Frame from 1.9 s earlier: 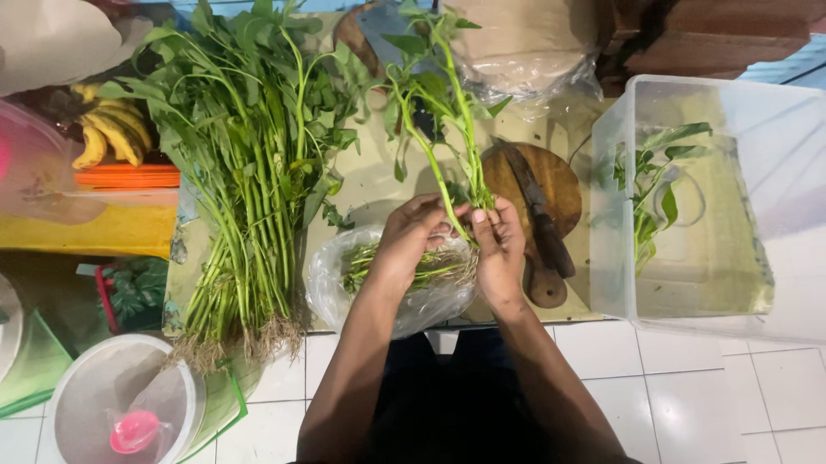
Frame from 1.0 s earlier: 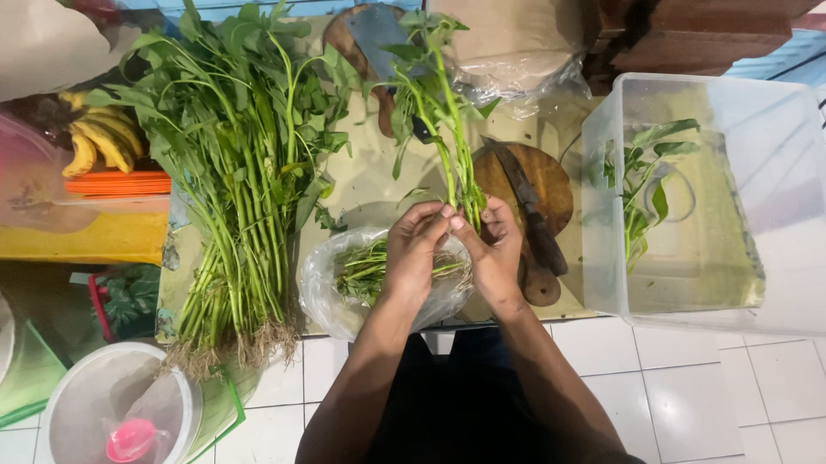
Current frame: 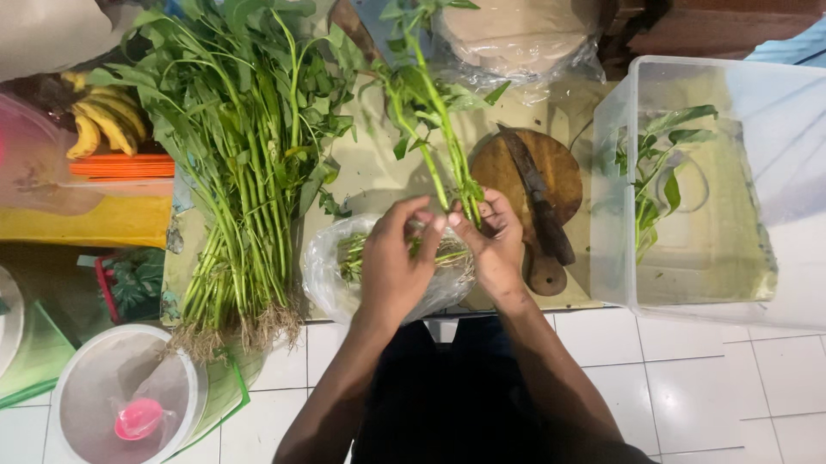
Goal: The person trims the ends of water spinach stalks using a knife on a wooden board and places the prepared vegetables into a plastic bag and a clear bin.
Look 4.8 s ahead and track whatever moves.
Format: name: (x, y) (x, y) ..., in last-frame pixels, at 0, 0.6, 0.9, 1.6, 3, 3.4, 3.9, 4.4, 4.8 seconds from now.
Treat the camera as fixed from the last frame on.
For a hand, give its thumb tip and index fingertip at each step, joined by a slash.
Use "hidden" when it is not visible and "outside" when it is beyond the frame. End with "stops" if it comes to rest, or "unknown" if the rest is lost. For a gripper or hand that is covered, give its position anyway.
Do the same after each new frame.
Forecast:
small bunch of water spinach: (436, 119) (406, 128) (388, 135) (368, 141) (329, 131) (317, 136) (299, 126) (326, 106) (364, 104)
left hand: (444, 224)/(433, 212) (422, 177)/(420, 180) (433, 187)/(421, 199) (411, 177)/(402, 178) (375, 182)/(370, 180) (385, 195)/(361, 173) (354, 194)/(339, 177) (384, 200)/(368, 182) (412, 184)/(393, 164)
right hand: (452, 217)/(464, 194) (452, 220)/(456, 205) (437, 220)/(451, 203) (454, 201)/(456, 193) (402, 218)/(405, 208) (413, 211)/(415, 210) (420, 226)/(419, 224) (414, 243)/(424, 213) (429, 236)/(439, 176)

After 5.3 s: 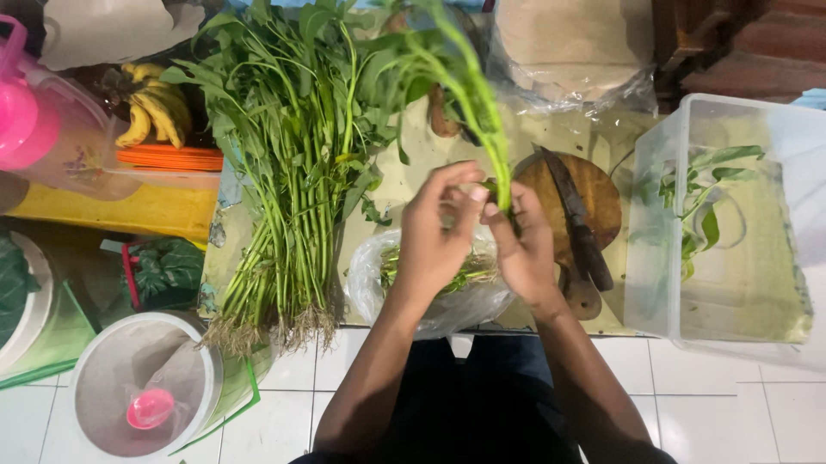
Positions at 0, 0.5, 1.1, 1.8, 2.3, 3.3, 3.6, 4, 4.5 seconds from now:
small bunch of water spinach: (471, 103) (470, 105) (480, 106) (445, 121) (478, 160) (442, 156) (438, 147) (438, 143) (429, 195)
left hand: (481, 196)/(468, 168) (437, 126)/(432, 129) (370, 162)/(381, 168) (429, 194)/(419, 177) (494, 203)/(499, 148) (476, 197)/(477, 183) (448, 228)/(449, 220) (418, 270)/(402, 264) (437, 210)/(450, 180)
right hand: (488, 208)/(491, 184) (518, 204)/(490, 200) (525, 204)/(499, 197) (515, 213)/(516, 200) (528, 228)/(530, 191) (491, 222)/(504, 205) (485, 224)/(493, 210) (498, 230)/(500, 188) (514, 222)/(493, 197)

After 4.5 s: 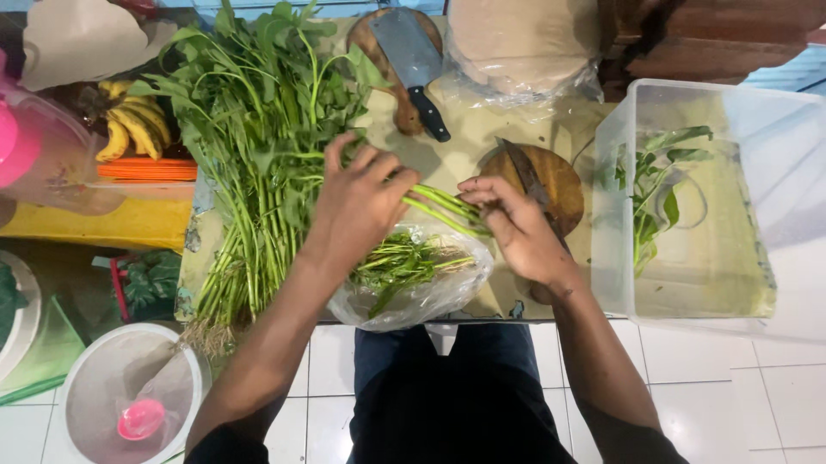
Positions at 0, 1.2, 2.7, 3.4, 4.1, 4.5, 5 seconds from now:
small bunch of water spinach: (400, 191) (434, 166) (432, 188) (422, 189) (426, 188) (423, 186) (433, 192)
narrow dark kitchen knife: (530, 183) (585, 234) (566, 184) (563, 180) (541, 174) (543, 172) (554, 173)
left hand: (409, 205)/(419, 175) (493, 187)/(486, 171) (490, 208)/(494, 193) (476, 198)/(483, 185) (483, 201)/(488, 186) (481, 203)/(477, 193) (501, 207)/(493, 187)
right hand: (486, 212)/(464, 189) (569, 289)/(584, 285) (534, 256)/(545, 215) (533, 245)/(545, 208) (515, 242)/(527, 202) (520, 241)/(529, 199) (531, 236)/(539, 201)

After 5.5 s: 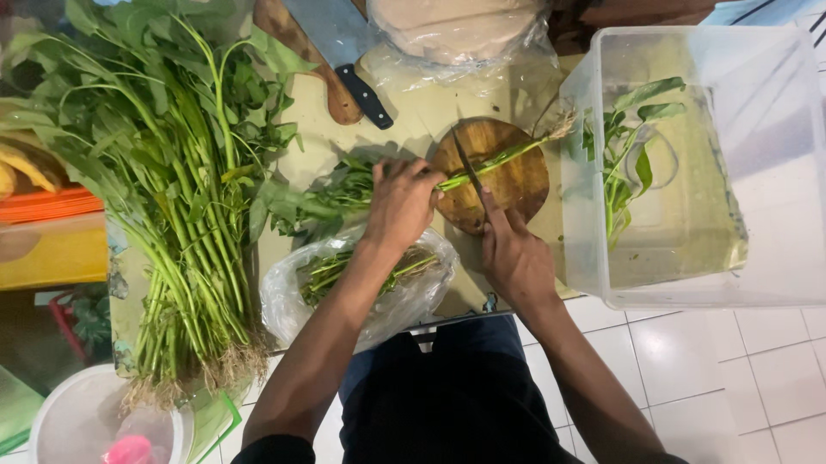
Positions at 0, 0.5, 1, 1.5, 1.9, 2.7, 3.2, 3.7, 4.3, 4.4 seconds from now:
small bunch of water spinach: (368, 191) (368, 195) (366, 200) (359, 199) (360, 202) (353, 197) (353, 200) (353, 200) (338, 204) (335, 202)
narrow dark kitchen knife: (479, 189) (469, 190) (463, 195) (460, 194) (461, 195) (493, 194) (533, 217) (502, 182) (497, 201) (497, 201)
cut spinach stem ends with roots: hidden hidden hidden hidden hidden (506, 162) (501, 151) (376, 235) (347, 293) (344, 296)
left hand: (439, 193)/(445, 182) (445, 188)/(444, 182) (442, 195)/(439, 182) (431, 197)/(431, 180) (441, 189)/(440, 183) (441, 189)/(440, 179) (475, 168)/(474, 148) (355, 251)/(344, 232) (332, 308)/(318, 283) (336, 306)/(318, 281)
right hand: (488, 229)/(489, 186) (480, 232)/(482, 189) (476, 240)/(476, 197) (469, 234)/(473, 191) (469, 238)/(473, 197) (500, 232)/(509, 191) (524, 258)/(546, 226) (503, 230)/(503, 188) (422, 199)/(413, 176) (421, 195)/(412, 177)

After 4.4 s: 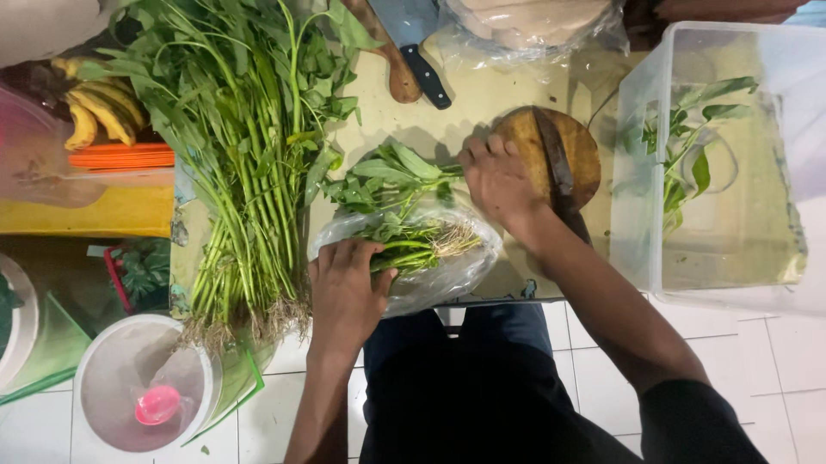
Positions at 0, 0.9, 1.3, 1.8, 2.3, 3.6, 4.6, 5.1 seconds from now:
small bunch of water spinach: (394, 178) (529, 112) (505, 151) (491, 143) (497, 133) (678, 159) (673, 147) (673, 147)
cut spinach stem ends with roots: (419, 249) (403, 239) stops
left hand: (394, 271)/(379, 246) (503, 172)/(496, 173) (460, 181)/(459, 163) (451, 195)/(450, 181) (411, 194)/(428, 207) (459, 183)/(454, 176) (389, 242)/(385, 238) (259, 257)/(245, 249)
right hand: (479, 176)/(470, 158) (527, 177)/(517, 197) (498, 203)/(493, 214) (484, 210)/(477, 221) (473, 214)/(471, 213) (663, 253)/(681, 234) (620, 183)/(643, 159) (428, 237)/(427, 221)

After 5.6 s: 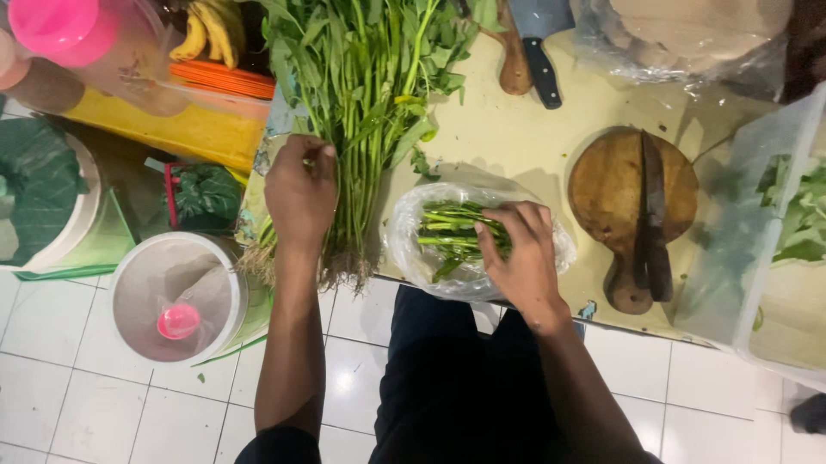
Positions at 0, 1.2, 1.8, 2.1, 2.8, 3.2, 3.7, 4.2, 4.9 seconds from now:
narrow dark kitchen knife: (653, 217) (653, 217) (653, 217) (653, 217) (653, 217) (653, 217) (653, 217) (653, 217) (671, 210)
single thin water spinach stalk: (314, 161) (439, 104) (456, 126) (428, 122) (415, 127) (428, 135) (445, 158) (486, 136) (553, 117)
left hand: (329, 147)/(320, 145) (447, 117)/(444, 119) (454, 122)/(459, 106) (418, 96)/(416, 79) (435, 140)/(434, 140) (438, 141)/(438, 137) (476, 168)/(469, 126) (501, 230)/(471, 218) (565, 118)/(574, 113)
right hand: (481, 226)/(486, 212) (498, 201)/(488, 186) (552, 241)/(555, 230) (556, 243)/(556, 233) (564, 204)/(619, 153) (517, 192)/(526, 167) (507, 190)/(498, 186) (558, 176)/(560, 164) (671, 225)/(693, 223)

